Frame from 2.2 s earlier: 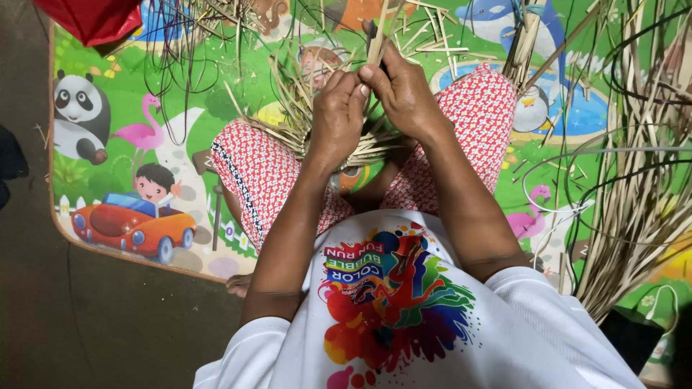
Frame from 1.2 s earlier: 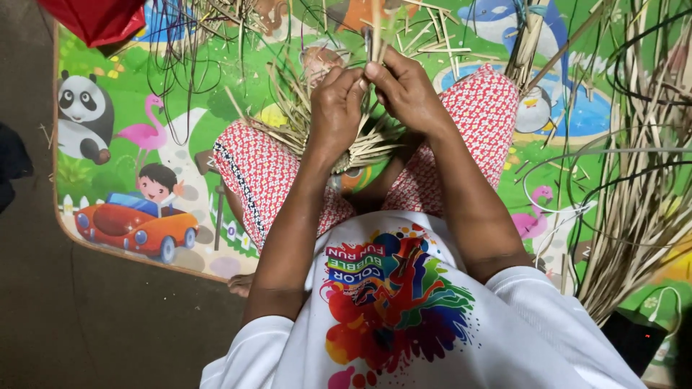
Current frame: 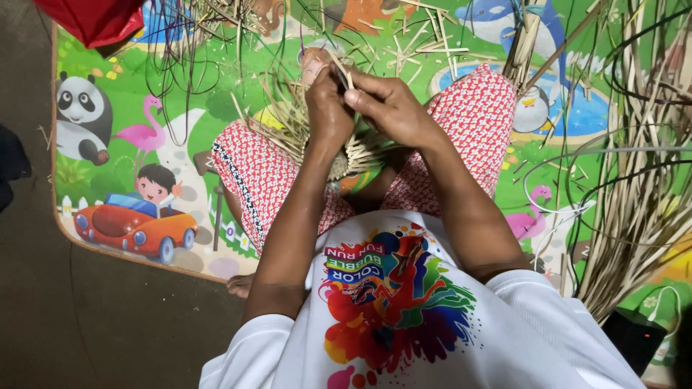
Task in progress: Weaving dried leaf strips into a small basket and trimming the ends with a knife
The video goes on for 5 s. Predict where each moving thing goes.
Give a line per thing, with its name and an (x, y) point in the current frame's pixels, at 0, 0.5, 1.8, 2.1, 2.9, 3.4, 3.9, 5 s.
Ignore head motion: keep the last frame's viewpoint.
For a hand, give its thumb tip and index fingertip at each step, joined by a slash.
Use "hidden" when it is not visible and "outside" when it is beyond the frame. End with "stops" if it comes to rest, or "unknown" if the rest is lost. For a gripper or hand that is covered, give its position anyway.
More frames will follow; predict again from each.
small woven leaf basket: (331, 143) (323, 146) (327, 139) (327, 139) (331, 142) (329, 144) (327, 148) (322, 132)
knife with wooden handle: (373, 113) (422, 93) (415, 108) (414, 110) (395, 115) (388, 96) (376, 137) (416, 138)
left hand: (350, 86)/(358, 81) (321, 146)/(325, 150) (352, 144)/(339, 136) (352, 147)/(340, 140) (345, 105)/(350, 99) (348, 112)/(350, 114) (338, 107)/(340, 107) (342, 135)/(337, 133)
right hand: (351, 100)/(337, 82) (467, 25)/(432, 22) (438, 36)/(414, 53) (366, 76)/(369, 92) (346, 89)/(358, 102) (361, 47)/(368, 69) (341, 97)/(348, 128) (357, 122)/(369, 129)

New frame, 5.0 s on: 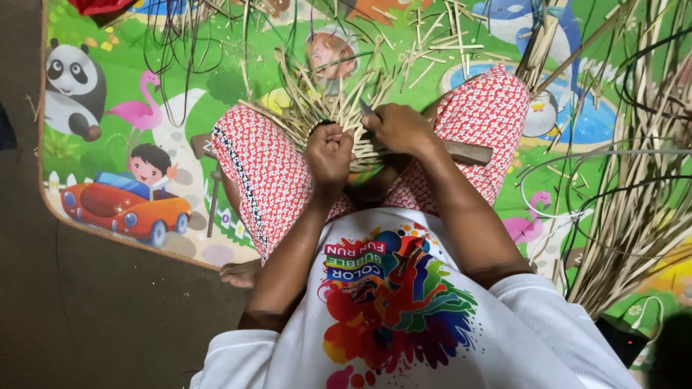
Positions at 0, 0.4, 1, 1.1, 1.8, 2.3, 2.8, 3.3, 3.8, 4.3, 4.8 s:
small woven leaf basket: (329, 128) (331, 130) (334, 135) (335, 134) (337, 132) (335, 126) (342, 128) (344, 131) (344, 133) (344, 135) (340, 128)
knife with wooden handle: (424, 140) (440, 131) (441, 128) (441, 128) (417, 124) (406, 99) (409, 96) (410, 94) (414, 92) (417, 94) (418, 101)
left hand: (350, 132)/(344, 130) (353, 140)/(348, 137) (356, 143)/(352, 142) (358, 145)/(354, 142) (362, 144)/(358, 140) (359, 141)/(342, 127) (361, 98)/(367, 85) (359, 88)/(362, 64) (378, 101)/(380, 101) (381, 97)/(383, 90) (371, 91)/(378, 71)
right hand: (366, 120)/(377, 127) (370, 117)/(389, 132) (370, 121)/(388, 132) (366, 122)/(383, 131) (363, 95)/(378, 119) (378, 72)/(383, 98) (383, 71)/(383, 93) (388, 70)/(385, 91) (391, 63)/(388, 81) (380, 68)/(381, 77) (383, 80)/(381, 81)

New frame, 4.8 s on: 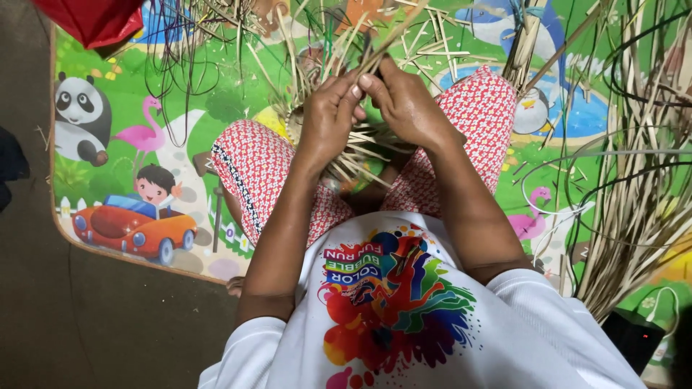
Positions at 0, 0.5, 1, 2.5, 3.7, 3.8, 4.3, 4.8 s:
small woven leaf basket: (329, 130) (331, 131) (334, 132) (329, 119) (311, 127) stops
knife with wooden handle: (402, 97) (403, 89) (406, 83) (426, 97) (377, 143) (377, 146) (381, 156) (384, 137)
left hand: (356, 91)/(362, 71) (361, 92)/(370, 86) (368, 92)/(372, 92) (321, 90)/(320, 76) (342, 123)/(334, 121) stops
right hand: (366, 79)/(365, 80) (366, 74)/(364, 77) (372, 63)/(366, 46) (518, 13)/(455, 29) (371, 96)/(369, 108) (368, 104)/(367, 115) (347, 123)/(353, 128) (336, 104)/(347, 117)

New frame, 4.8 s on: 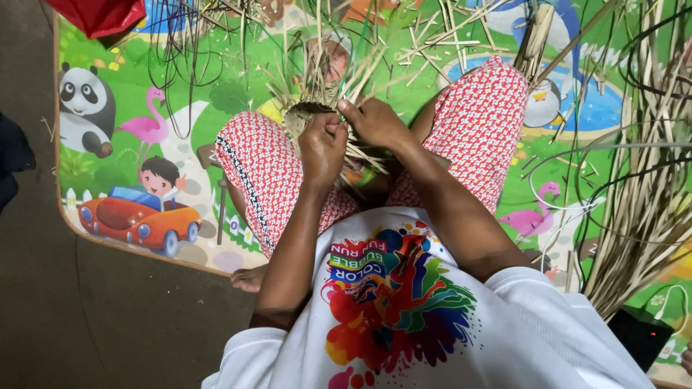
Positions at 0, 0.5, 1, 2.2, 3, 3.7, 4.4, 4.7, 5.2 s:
small woven leaf basket: (315, 125) (312, 127) (312, 126) (338, 133) (338, 132) (332, 131) (315, 131) stops
knife with wooden handle: (389, 136) (393, 133) (389, 121) (399, 104) (404, 103) (401, 91) (384, 129) (413, 107) (398, 101)
left hand: (344, 127)/(340, 124) (338, 126)/(335, 124) (339, 128)/(335, 126) (358, 95)/(362, 87) (364, 95)/(372, 95) (363, 96)/(367, 95) (344, 77)/(349, 64) (351, 84)/(355, 79) (360, 90)/(361, 83)
right hand: (341, 103)/(352, 115) (341, 118)/(352, 116) (341, 87)/(352, 108) (364, 79)/(365, 88) (373, 76)/(372, 73) (370, 65)/(364, 53) (353, 91)/(349, 107) (488, 22)/(423, 36) (382, 57)/(377, 83)

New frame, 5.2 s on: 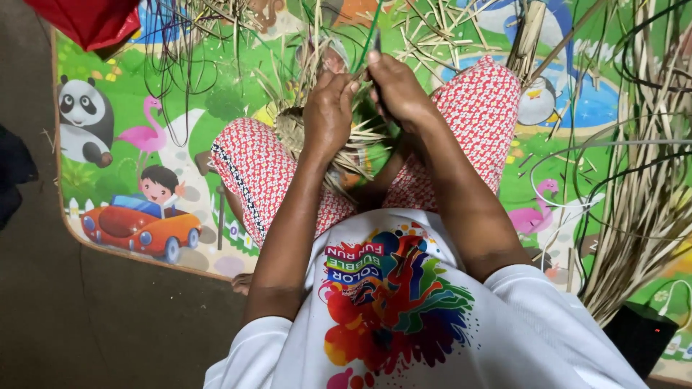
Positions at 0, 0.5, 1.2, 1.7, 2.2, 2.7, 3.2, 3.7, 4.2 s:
small woven leaf basket: (311, 130) (311, 129) (313, 121) (311, 124) (312, 132) (316, 130) (323, 124) stops
knife with wooden handle: (389, 97) (389, 93) (407, 91) (375, 124) (371, 130) (372, 129) (378, 110) (387, 110) (408, 100)
left hand: (351, 87)/(353, 81) (353, 87)/(355, 84) (329, 109)/(322, 125) (340, 131)/(333, 124) (344, 142)/(336, 137) (339, 119)/(335, 99) (350, 101)/(341, 101) (352, 95)/(356, 88) (358, 92)/(359, 94)
right hand: (372, 54)/(369, 80) (366, 53)/(371, 85) (445, 15)/(421, 27) (364, 75)/(358, 85) (369, 79)/(364, 90) (364, 76)/(360, 83) (377, 73)/(370, 76) (367, 72)/(362, 76) (365, 71)/(377, 85)

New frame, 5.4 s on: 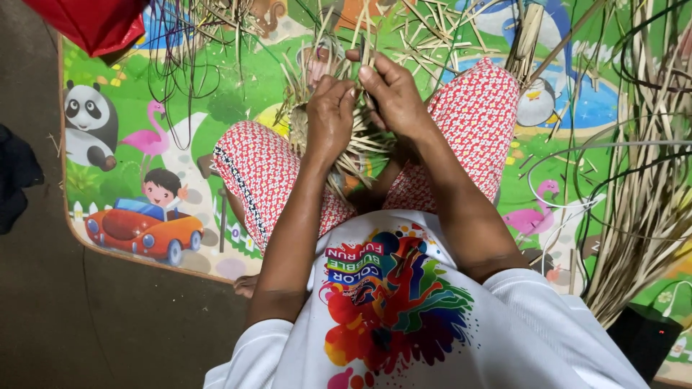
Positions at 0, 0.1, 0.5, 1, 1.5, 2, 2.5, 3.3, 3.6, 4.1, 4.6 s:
small woven leaf basket: (324, 128) (324, 128) (318, 125) (321, 126) (321, 128) (324, 132) (324, 135) (322, 138) (322, 139) (322, 138) (336, 145)
knife with wooden handle: (387, 108) (385, 112) (399, 104) (391, 106) (388, 126) (392, 138) (418, 132) (417, 127) (406, 129) (388, 95) (396, 110)
left hand: (350, 92)/(358, 87) (349, 89)/(357, 85) (341, 88)/(345, 82) (350, 128)/(345, 124) (351, 134)/(348, 130) (354, 139)/(352, 137) (359, 149)/(349, 141) (358, 151)/(349, 145) (358, 150)/(349, 146) (346, 150)/(343, 145) (348, 100)/(347, 79)
right hand: (364, 70)/(349, 55) (360, 75)/(347, 57) (416, 15)/(397, 11) (397, 41)/(376, 42) (389, 76)/(376, 84) (370, 97)/(366, 106) (370, 119)/(380, 118) (346, 120)/(375, 136) (336, 109)/(365, 125) (361, 62)/(370, 90) (356, 72)/(355, 79)

